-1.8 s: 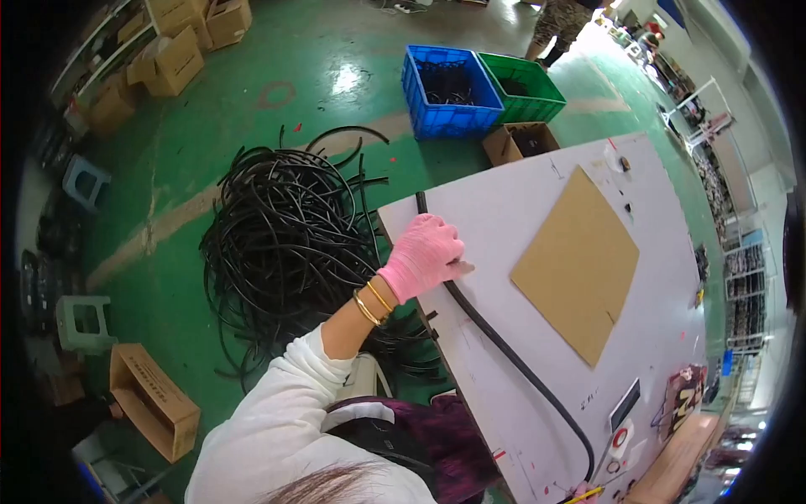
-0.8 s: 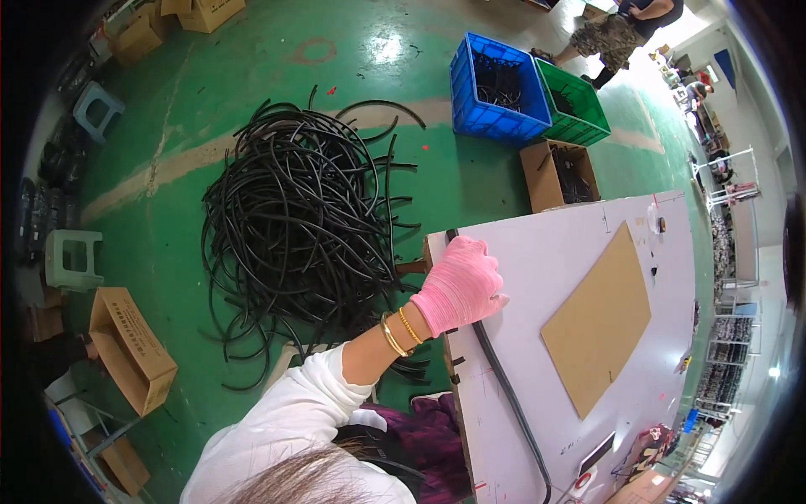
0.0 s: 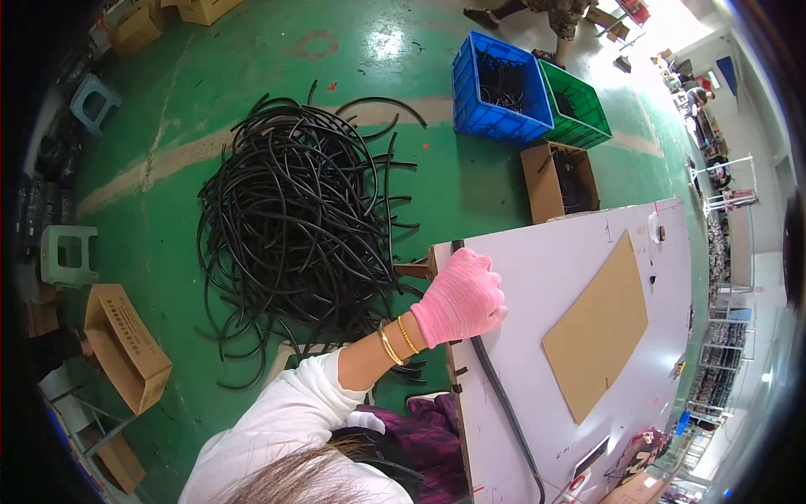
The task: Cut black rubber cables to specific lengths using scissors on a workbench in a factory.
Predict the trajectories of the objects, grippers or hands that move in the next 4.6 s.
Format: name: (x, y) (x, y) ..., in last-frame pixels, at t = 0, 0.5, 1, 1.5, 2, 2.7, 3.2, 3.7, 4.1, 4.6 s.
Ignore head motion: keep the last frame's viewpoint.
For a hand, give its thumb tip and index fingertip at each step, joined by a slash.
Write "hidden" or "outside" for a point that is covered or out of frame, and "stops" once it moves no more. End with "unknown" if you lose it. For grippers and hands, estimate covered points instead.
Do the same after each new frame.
yellow-handled scissors: hidden hidden hidden outside (499, 503) outside outside outside stops
black rubber cable length: (502, 396) (503, 397) (499, 394) (474, 430) (484, 429) (453, 469) (471, 465) (456, 463) (456, 463) (448, 454)
left hand: (500, 311)/(482, 306) (504, 306)/(484, 306) (495, 304)/(475, 305) (480, 265)/(499, 227) (474, 243)/(494, 211) (466, 217)/(485, 187) (462, 208)/(484, 182) stops
right hand: outside outside outside outside (480, 498)/(511, 495) outside outside outside outside outside

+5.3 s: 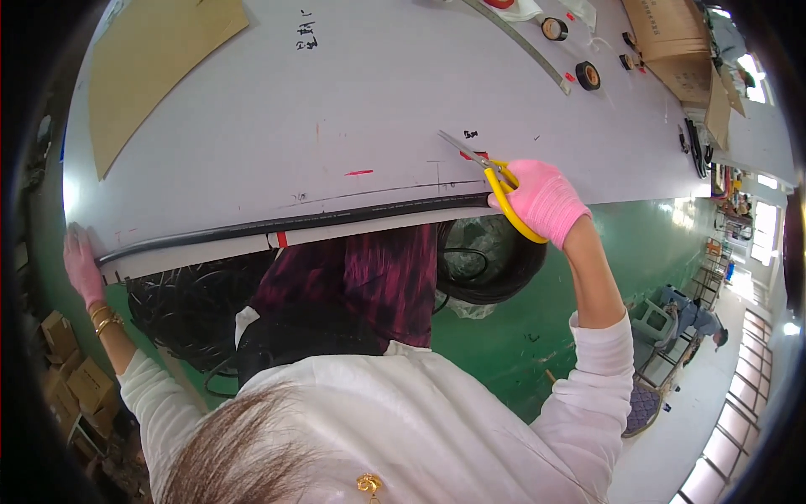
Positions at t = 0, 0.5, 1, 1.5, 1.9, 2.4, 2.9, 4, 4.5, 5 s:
yellow-handled scissors: (495, 179) (481, 167) (473, 166) (553, 256) (438, 313) (432, 309) (429, 314) (417, 336) (290, 311) (373, 219)
black rubber cable length: (290, 224) (265, 206) (259, 213) (261, 231) (291, 260) (281, 265) (274, 265) (114, 366) hidden hidden
black rubber cable length: hidden hidden hidden hidden hidden hidden hidden (362, 300) (206, 313) (119, 214)
left hand: (82, 236)/(71, 224) (467, 194)/(462, 182) (476, 193)/(459, 181) (454, 216)/(454, 206) (451, 257)/(452, 252) (454, 267)/(451, 260) (445, 268)/(480, 216) (215, 350)/(236, 285) (134, 325)/(157, 310) (87, 249)/(81, 271)
right hand: (492, 198)/(512, 187) (487, 182)/(502, 178) (483, 179)/(492, 176) (540, 230)/(542, 229) (424, 305)/(420, 307) (420, 302)/(408, 307) (419, 307)/(404, 313) (392, 333)/(409, 323) (291, 317)/(297, 297) (336, 218)/(349, 200)

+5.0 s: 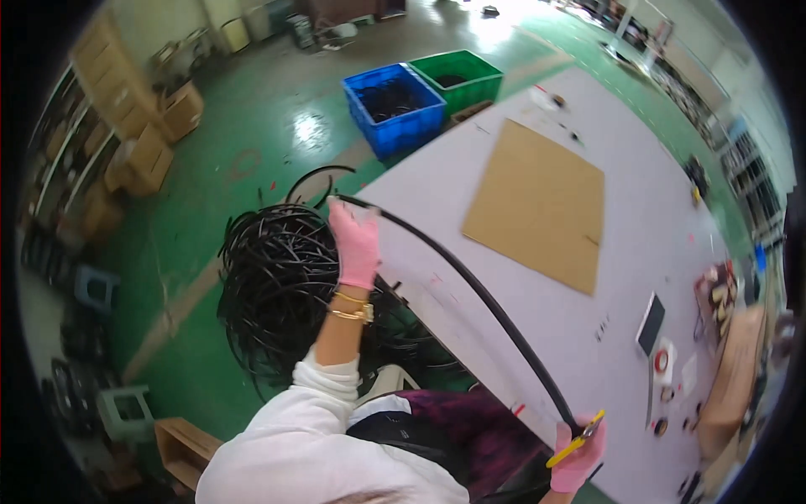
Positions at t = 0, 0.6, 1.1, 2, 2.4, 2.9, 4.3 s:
yellow-handled scissors: (579, 440) (586, 413) (589, 405) (592, 405) (570, 438) (593, 472) (581, 453)
black rubber cable length: (472, 281) (466, 312) (465, 306) (467, 306) (465, 333) (510, 398) (507, 392)
left hand: (374, 210)/(338, 197) (425, 234)/(402, 240) (424, 234)/(401, 241) (421, 233)/(401, 238) (397, 229)/(395, 192) (376, 197)/(381, 168) (377, 196)/(380, 170)
right hand: (564, 428)/(577, 426) (555, 426)/(563, 420) (562, 419)/(570, 410) (565, 415)/(575, 407) (555, 433)/(555, 437) (584, 475)/(591, 475) (582, 458)/(584, 462)

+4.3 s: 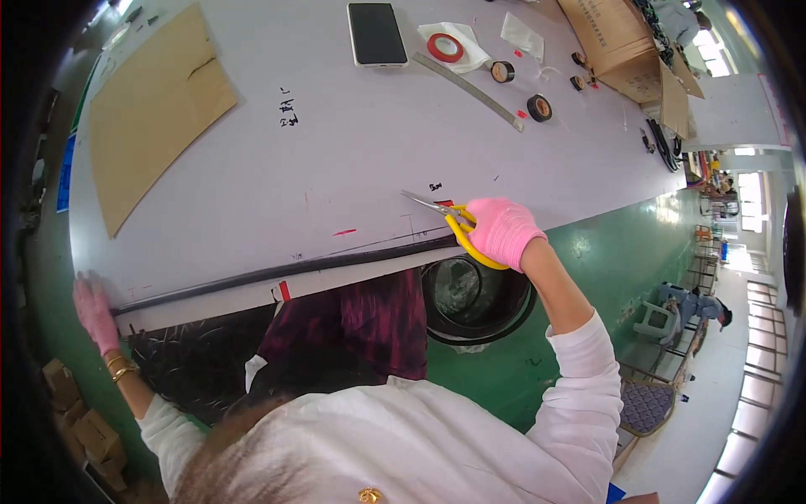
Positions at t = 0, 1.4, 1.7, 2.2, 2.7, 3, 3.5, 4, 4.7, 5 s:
yellow-handled scissors: (458, 222) (482, 238) (442, 339) (424, 330) (428, 331) (428, 332) (439, 342) (454, 318) (460, 285) (327, 322)
black rubber cable length: (290, 270) (266, 255) (260, 263) (259, 276) (255, 276) (252, 279) (199, 309) (165, 342) (139, 448) hidden
black rubber cable length: hidden hidden hidden hidden hidden hidden hidden hidden (425, 281) (249, 310)
left hand: (97, 283)/(82, 269) (437, 243)/(428, 237) (437, 271)/(432, 264) (436, 285)/(435, 279) (434, 286)/(433, 280) (433, 287)/(432, 281) (449, 296)/(480, 273) (459, 291)/(480, 290) (228, 382)/(226, 314) (238, 359)/(261, 341)
right hand: (464, 228)/(477, 225) (472, 247)/(484, 239) (418, 346)/(429, 336) (418, 313)/(409, 321) (418, 319)/(410, 332) (418, 319)/(410, 333) (435, 317)/(429, 336) (443, 317)/(438, 338) (423, 308)/(435, 280) (299, 330)/(289, 291)

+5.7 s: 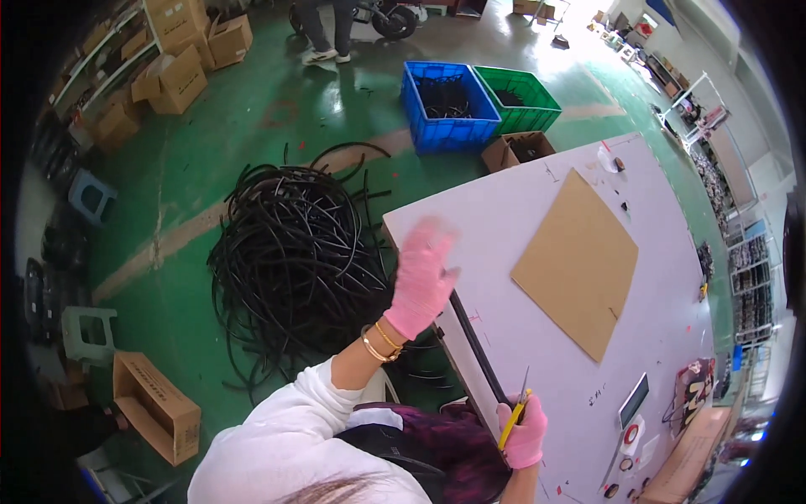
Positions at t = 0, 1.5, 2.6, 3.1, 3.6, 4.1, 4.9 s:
yellow-handled scissors: (516, 412) (514, 379) (505, 369) (487, 425) outside (545, 503) (539, 501)
black rubber cable length: (476, 346) (465, 318) (462, 315) (442, 349) (481, 449) (490, 432) (474, 425)
left hand: (444, 255)/(436, 233) (475, 257)/(445, 263) (467, 253)/(446, 255) (417, 229)/(425, 201) (418, 200)/(426, 174) (412, 191)/(424, 169) unknown
right hand: (504, 407)/(513, 404) (498, 378)/(507, 376) (491, 368)/(504, 365) (481, 424)/(496, 416) outside outside outside/(540, 503)

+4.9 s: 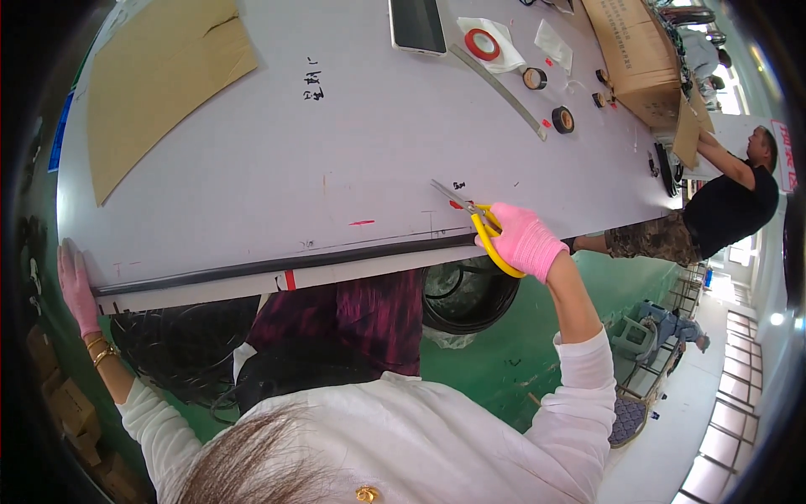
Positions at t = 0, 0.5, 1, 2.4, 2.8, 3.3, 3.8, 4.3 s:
yellow-handled scissors: (482, 224) (483, 220) (466, 210) (454, 350) (423, 344) (417, 340) (418, 353) (482, 370)
black rubber cable length: (290, 263) (292, 262) (272, 253) (272, 314) (279, 327) (269, 329) (251, 352) (207, 386)
right hand: (476, 239)/(490, 221) (477, 237)/(497, 223) (473, 223)/(485, 219) (441, 345)/(436, 342) (416, 330)/(403, 339) (398, 335)/(397, 342) (399, 354)/(403, 358) (434, 368)/(468, 348)

